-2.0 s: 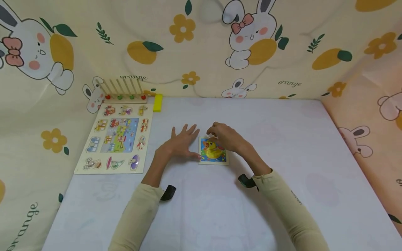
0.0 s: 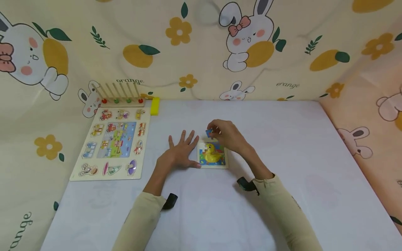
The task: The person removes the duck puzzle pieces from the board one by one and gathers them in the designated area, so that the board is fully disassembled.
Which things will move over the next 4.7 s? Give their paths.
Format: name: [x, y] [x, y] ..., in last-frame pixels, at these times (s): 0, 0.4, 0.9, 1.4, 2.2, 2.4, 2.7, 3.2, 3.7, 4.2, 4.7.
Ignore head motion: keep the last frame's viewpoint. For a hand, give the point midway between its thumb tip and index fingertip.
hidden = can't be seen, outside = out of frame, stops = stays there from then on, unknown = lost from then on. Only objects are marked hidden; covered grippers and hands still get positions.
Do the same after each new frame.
blue corner puzzle piece with duck beak: [209, 132] [238, 114] [235, 130] stops
yellow duck head puzzle piece: [212, 146] [212, 146] [212, 146] [212, 146] [212, 146] [212, 146] [212, 146] [210, 145] [210, 142] [214, 130] [243, 132]
right hand: [212, 132] [240, 116] [239, 131] [236, 132] [234, 130] [225, 135] [213, 147] [212, 148] [214, 145] [219, 131] [247, 128]

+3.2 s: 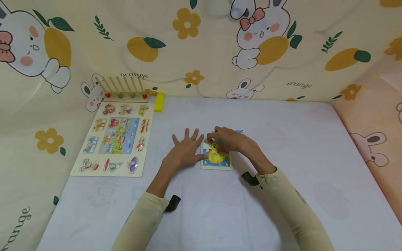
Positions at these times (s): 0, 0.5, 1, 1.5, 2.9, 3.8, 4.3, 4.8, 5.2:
yellow duck head puzzle piece: [215, 145] [215, 142] [220, 130] [250, 132] stops
blue corner puzzle piece with green spot: [225, 146] [225, 146] [225, 146] [225, 146] [225, 146] [225, 145] [225, 145] [226, 143] [248, 126]
right hand: [217, 148] [219, 145] [225, 131] [255, 128] [250, 132] [225, 149] [226, 149] [226, 145] [248, 130]

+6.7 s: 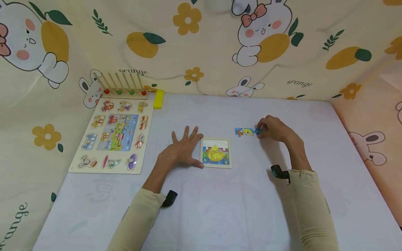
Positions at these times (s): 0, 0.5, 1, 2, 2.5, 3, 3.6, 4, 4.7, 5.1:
blue and yellow duck chest puzzle piece: [207, 152] [207, 152] [207, 152] [207, 152] [207, 152] [207, 152] [207, 151] [209, 147] [238, 141] [240, 142]
right hand: [261, 133] [260, 133] [260, 132] [251, 131] [223, 145] [212, 153] [212, 152] [213, 148] [246, 136] [247, 140]

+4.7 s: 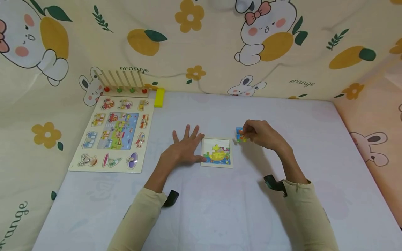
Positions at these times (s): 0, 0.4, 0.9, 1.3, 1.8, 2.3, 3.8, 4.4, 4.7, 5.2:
yellow duck body puzzle piece: [217, 151] [217, 151] [217, 151] [217, 151] [217, 151] [217, 151] [217, 150] [217, 150] [218, 146] [249, 135]
right hand: [248, 136] [249, 140] [248, 143] [248, 142] [244, 141] [220, 149] [222, 146] [222, 147] [223, 143] [256, 131]

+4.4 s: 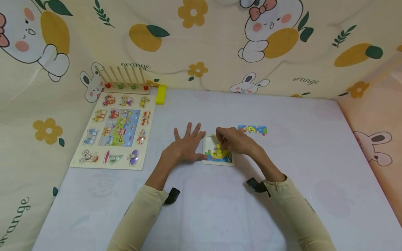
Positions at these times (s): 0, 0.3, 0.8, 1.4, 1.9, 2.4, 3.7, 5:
yellow duck body puzzle piece: [219, 148] [220, 144] [251, 133] [252, 140] [253, 139] [252, 138] hidden [252, 138]
pink and blue duck tail puzzle piece: [227, 149] [227, 149] [227, 149] [227, 149] [227, 149] [227, 149] [226, 148] [264, 139]
right hand: [223, 145] [225, 142] [258, 130] [259, 135] [259, 139] [259, 139] [234, 151] [272, 136]

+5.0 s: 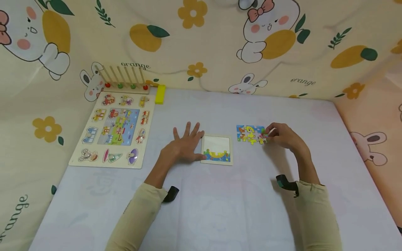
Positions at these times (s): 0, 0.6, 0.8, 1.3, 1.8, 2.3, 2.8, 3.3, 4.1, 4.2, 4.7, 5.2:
blue and green water corner puzzle piece: [208, 156] [208, 156] [208, 156] [208, 156] [208, 156] [208, 156] [208, 156] [208, 156] [208, 156] [207, 156] [207, 155] [213, 150]
right hand: [270, 136] [267, 137] [267, 137] [267, 139] [269, 139] [262, 136] [234, 144] [213, 155] [213, 156] [214, 155] [213, 155] [219, 146]

